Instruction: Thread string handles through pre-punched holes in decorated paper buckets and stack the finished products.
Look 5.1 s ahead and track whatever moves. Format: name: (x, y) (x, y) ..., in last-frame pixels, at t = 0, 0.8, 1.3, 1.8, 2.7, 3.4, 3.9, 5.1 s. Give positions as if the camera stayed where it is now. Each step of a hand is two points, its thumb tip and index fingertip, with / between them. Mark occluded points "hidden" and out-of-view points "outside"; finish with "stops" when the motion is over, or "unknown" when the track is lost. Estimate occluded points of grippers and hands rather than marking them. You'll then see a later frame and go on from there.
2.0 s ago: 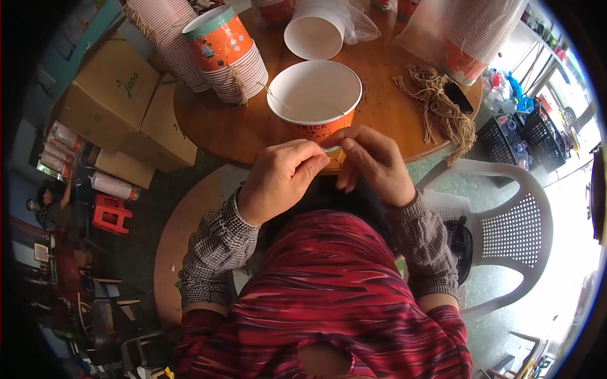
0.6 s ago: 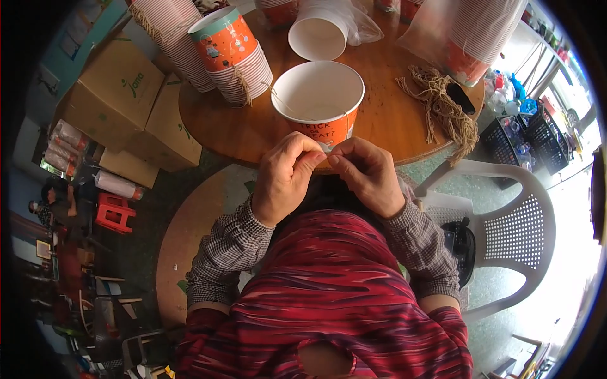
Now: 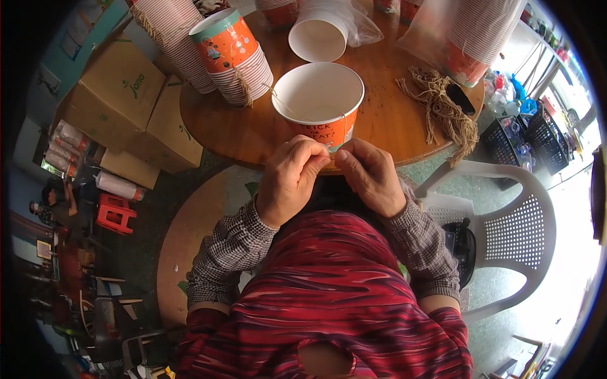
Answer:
orange paper bucket with white inside: (318, 104) (318, 104) (318, 104) (318, 104) (318, 104) (319, 109) (308, 110) (301, 115)
twine string handle: (332, 152) (340, 142) (343, 145) (341, 136) (336, 142) (362, 85) (352, 102) (344, 99)
left hand: (325, 154)/(321, 153) (322, 151)/(317, 147) (333, 156)/(329, 152) (337, 160)/(332, 158) (325, 161)/(324, 157) (301, 132)/(304, 125) (328, 138)/(330, 119) (315, 142)/(315, 124)
right hand: (341, 154)/(339, 160) (348, 154)/(349, 154) (348, 156)/(342, 156) (345, 159)/(335, 150) (349, 160)/(347, 159) (411, 74)/(407, 78) (352, 137)/(350, 136) (329, 143)/(334, 137)

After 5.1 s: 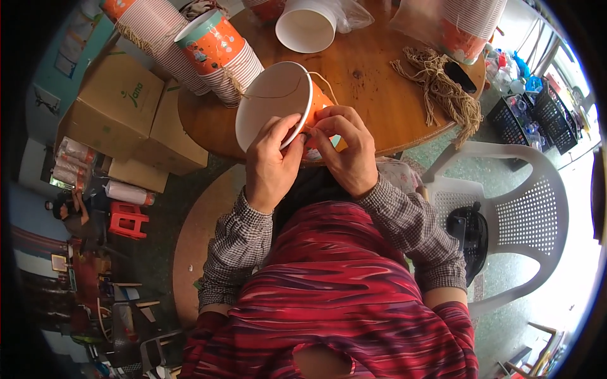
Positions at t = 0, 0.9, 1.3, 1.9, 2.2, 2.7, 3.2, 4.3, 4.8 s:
orange paper bucket with white inside: (285, 108) (294, 103) (293, 104) (293, 103) (301, 104) (301, 105) (301, 105) (302, 94) (302, 94)
twine string handle: (327, 87) (299, 104) (292, 106) (300, 90) (305, 84) (306, 94) (314, 103) (296, 80) (303, 75)
left hand: (302, 134)/(300, 116) (306, 120)/(300, 120) (288, 108)/(288, 106) (311, 115)/(311, 112) (314, 115)/(314, 117) unknown
right hand: (317, 134)/(320, 128) (319, 109)/(316, 103) (311, 114)/(306, 109) (318, 100)/(320, 97) (324, 83)/(326, 74) (326, 114)/(324, 101) (330, 89)/(328, 91) (306, 108)/(301, 101) (297, 99)/(292, 96)

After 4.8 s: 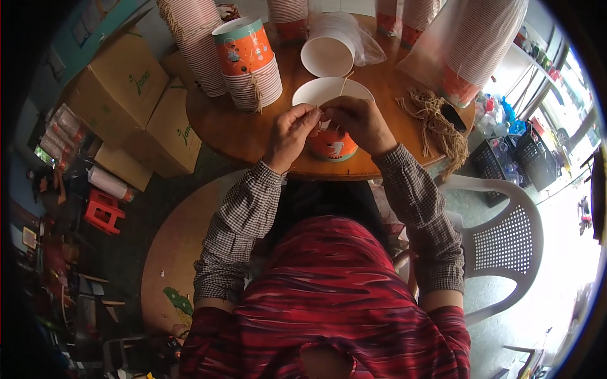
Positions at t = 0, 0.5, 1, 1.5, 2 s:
right hand: (331, 113)/(325, 110) (331, 117)/(332, 115) (332, 123)/(334, 118) (331, 124)/(333, 119) (337, 123)/(338, 117)

